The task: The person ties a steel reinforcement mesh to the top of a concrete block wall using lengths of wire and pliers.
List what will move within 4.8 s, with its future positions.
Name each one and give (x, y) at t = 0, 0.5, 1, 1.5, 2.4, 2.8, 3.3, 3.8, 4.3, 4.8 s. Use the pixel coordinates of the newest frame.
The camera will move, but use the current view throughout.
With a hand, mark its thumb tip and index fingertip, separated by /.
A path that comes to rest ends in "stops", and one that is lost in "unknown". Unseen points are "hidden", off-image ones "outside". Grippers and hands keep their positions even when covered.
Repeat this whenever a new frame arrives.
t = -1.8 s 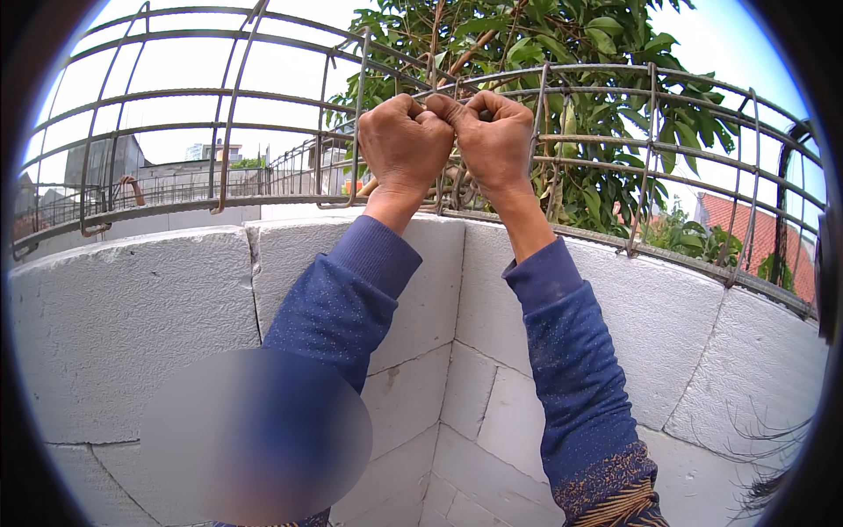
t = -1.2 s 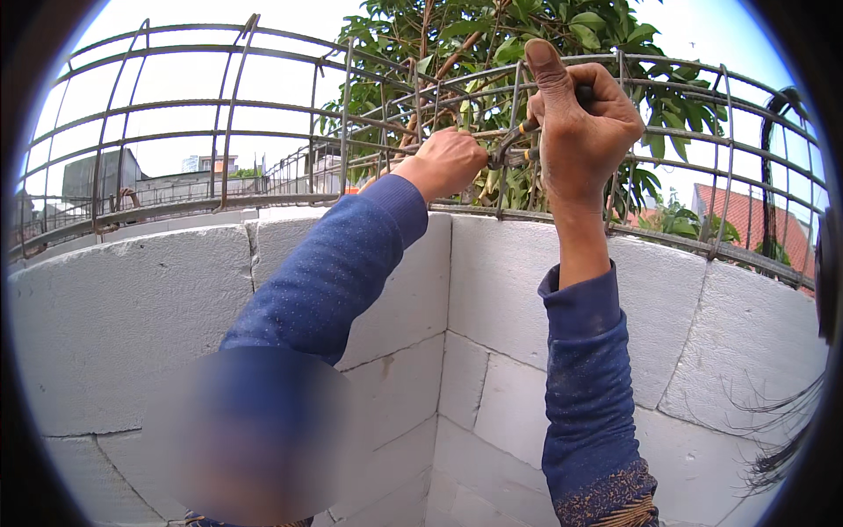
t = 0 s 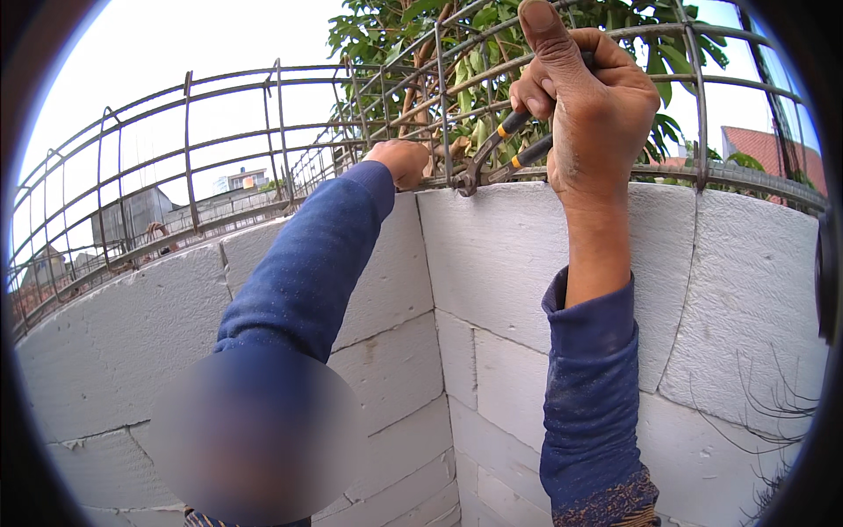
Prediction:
pincer pliers with black and yellow handles: (514, 142) (509, 150) (524, 157) (513, 158) (417, 107) (435, 110) (455, 118) (419, 115) (392, 114) (415, 114)
left hand: (402, 175)/(409, 172) (402, 175)/(405, 170) (403, 178)/(405, 175) (406, 175)/(407, 172) (421, 167)/(427, 162) (428, 171)/(435, 165) (423, 172)/(427, 167) (419, 168)/(422, 163) (419, 139)/(419, 134) (416, 135)/(416, 130)
right hand: (532, 20)/(543, 57) (537, 30)/(542, 61) (541, 35)/(547, 64) (539, 38)/(540, 64) outside/(387, 16) outside/(423, 20) outside/(457, 24) outside/(412, 31) (351, 38)/(373, 58) (394, 35)/(398, 45)

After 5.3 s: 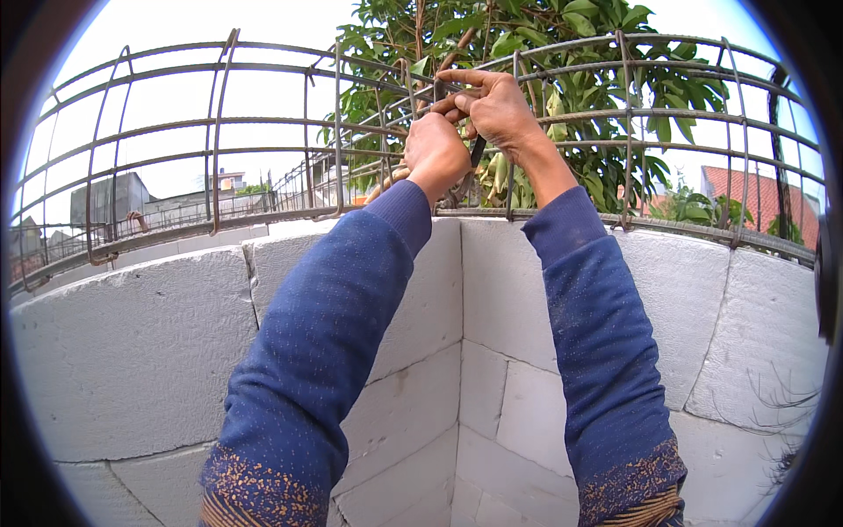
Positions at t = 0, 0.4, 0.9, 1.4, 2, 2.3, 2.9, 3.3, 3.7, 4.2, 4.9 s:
pincer pliers with black and yellow handles: (476, 148) (474, 139) (471, 133) (475, 132) (470, 131) (470, 129) (467, 121) (463, 139) (475, 113) (468, 138) (466, 134)
left hand: (458, 155)/(446, 132) (452, 146)/(447, 137) (450, 148)/(443, 138) (449, 146)/(445, 139) (454, 151)/(438, 133) (454, 146)/(439, 134) (460, 149)/(454, 143) (448, 151)/(447, 146) (438, 159)/(441, 163) (457, 160)/(449, 162) (439, 170)/(433, 165)
right hand: (456, 96)/(441, 76) (454, 87)/(442, 74) (437, 78)/(440, 79) (431, 76)/(438, 83) (437, 77)/(444, 87) (435, 78)/(444, 88) (430, 84)/(442, 94) (426, 67)/(441, 91) (442, 2)/(456, 43) (462, 29)/(466, 70) (447, 44)/(455, 87)

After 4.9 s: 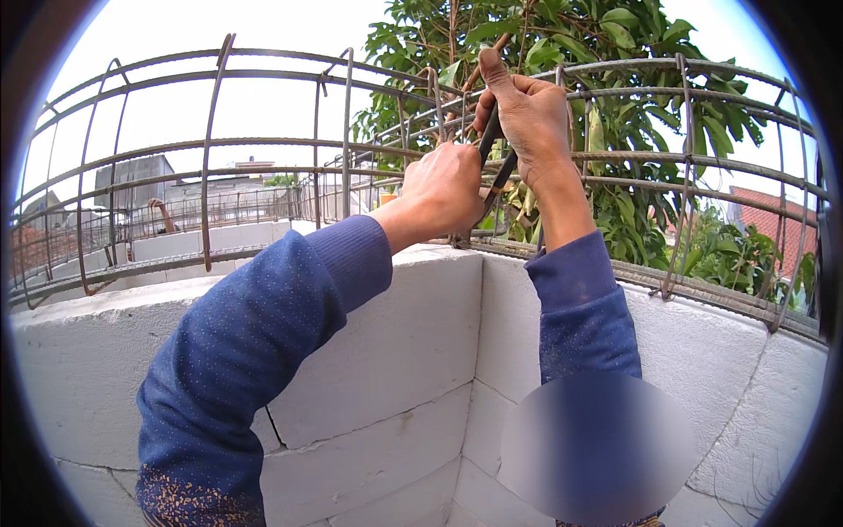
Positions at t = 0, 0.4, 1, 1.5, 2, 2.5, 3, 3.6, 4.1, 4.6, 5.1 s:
pincer pliers with black and yellow handles: (495, 165) (488, 164) (448, 89) (374, 157) (365, 149) (360, 148) (352, 131) (432, 126) (522, 170) (519, 155) (520, 153)
short thin tie wire: hidden hidden hidden hidden hidden hidden (456, 157) (447, 167) (437, 181) stops
left hand: (463, 200)/(457, 192) (489, 195)/(470, 171) (479, 130)/(453, 125) (368, 130)/(373, 141) (364, 151)/(371, 156) (366, 149)/(372, 155) (378, 137)/(382, 132) (453, 134)/(440, 123) (532, 182)/(507, 145) (547, 189)/(495, 129) (540, 179)/(503, 132)
right hand: (477, 56)/(486, 107) (446, 63)/(471, 106) outside/(409, 42) (485, 192)/(471, 187) (473, 215)/(434, 203) (464, 220)/(457, 220) (490, 180)/(484, 180) (393, 87)/(402, 113) (555, 161)/(547, 146) (550, 129)/(535, 119) (560, 137)/(528, 123)

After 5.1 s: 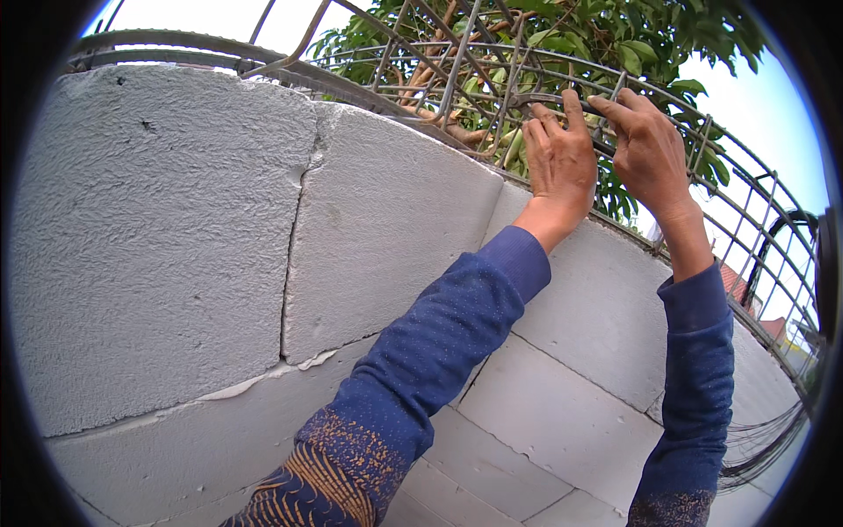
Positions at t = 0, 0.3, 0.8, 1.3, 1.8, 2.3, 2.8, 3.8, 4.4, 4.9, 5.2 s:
pincer pliers with black and yellow handles: (574, 113) (575, 109) (572, 113) (573, 121) (579, 118) (583, 115) (575, 109) (574, 81) (574, 117) (570, 121) (563, 121)
left hand: (573, 139)/(563, 92) (574, 131)/(572, 88) (564, 152)/(555, 109) (573, 168)/(554, 106) (583, 122)/(585, 103) (588, 124)/(591, 112) (577, 120)/(580, 106) (534, 188)/(541, 175) (563, 113)/(577, 121) (552, 116)/(569, 127) (549, 119)/(567, 127)
right hand: (620, 119)/(598, 97) (633, 116)/(602, 94) (631, 119)/(597, 89) (627, 125)/(600, 98) (626, 128)/(607, 104) (620, 140)/(616, 122) (612, 129)/(613, 121) (616, 83)/(624, 83) (605, 132)/(595, 96) (596, 139)/(594, 99) (592, 141)/(593, 106)

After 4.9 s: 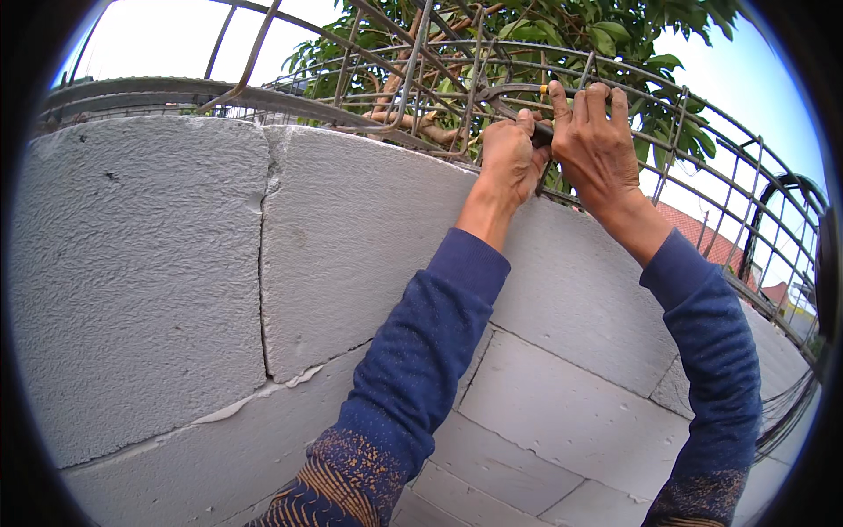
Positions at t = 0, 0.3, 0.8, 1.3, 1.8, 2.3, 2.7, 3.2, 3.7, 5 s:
pincer pliers with black and yellow handles: (540, 108) (533, 109) (537, 97) (523, 57) (510, 135) (527, 140) (597, 151) (625, 178) (638, 202) (599, 64)
short thin tie wire: (474, 95) (474, 95) (474, 95) (474, 95) (474, 95) (474, 95) (483, 81) (481, 84) (474, 94) (472, 80)
left hand: (521, 105)/(541, 114) (519, 108)/(539, 115) (524, 102)/(542, 134) (534, 129)/(538, 154) (500, 124)/(513, 133) (547, 131)/(544, 169) (520, 138)/(470, 95) (510, 144)/(462, 95) (509, 140)/(460, 100) (517, 111)/(508, 105)
right hand: (568, 123)/(562, 82) (565, 126)/(562, 90) (574, 100)/(576, 97) (564, 50)/(564, 38) (541, 171)/(545, 151) (546, 198)/(552, 196) (594, 181)/(586, 191) (624, 209)/(611, 214) (637, 231)/(622, 237) (620, 103)/(624, 108)

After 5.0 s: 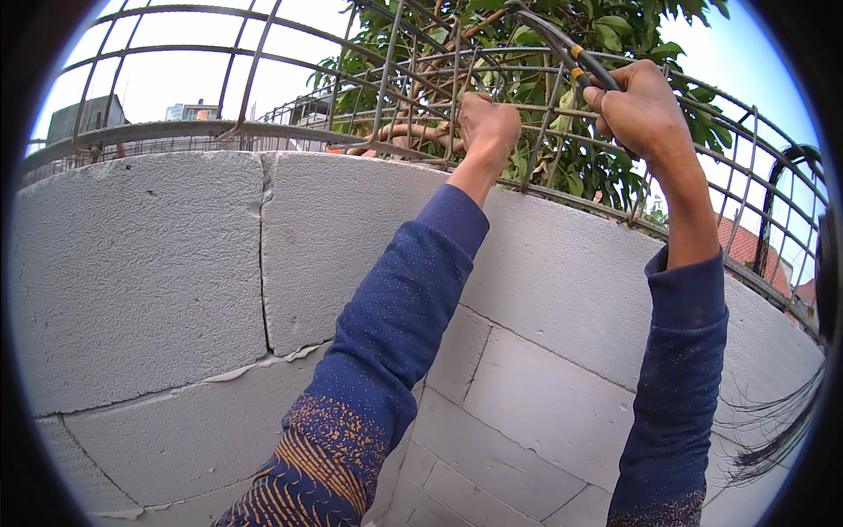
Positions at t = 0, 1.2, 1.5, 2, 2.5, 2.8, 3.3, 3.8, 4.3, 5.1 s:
pincer pliers with black and yellow handles: (574, 61) (564, 32) (562, 31) (561, 34) (555, 36) (557, 37) (554, 30) (554, 30) (556, 32) (568, 32)
left hand: (512, 117)/(506, 112) (516, 101)/(515, 100) (515, 100)/(517, 101) (514, 98)/(515, 99) (514, 98)/(517, 96) (516, 99)/(516, 99) (514, 99)/(518, 98) (517, 99)/(519, 101) stops
right hand: (599, 97)/(606, 102) (606, 35)/(573, 25) (606, 39)/(571, 24) (603, 48)/(569, 29) (598, 50)/(569, 38) (595, 51)/(574, 42) (590, 40)/(564, 28) (576, 43)/(581, 35) (590, 39)/(585, 33) (600, 38)/(590, 24)

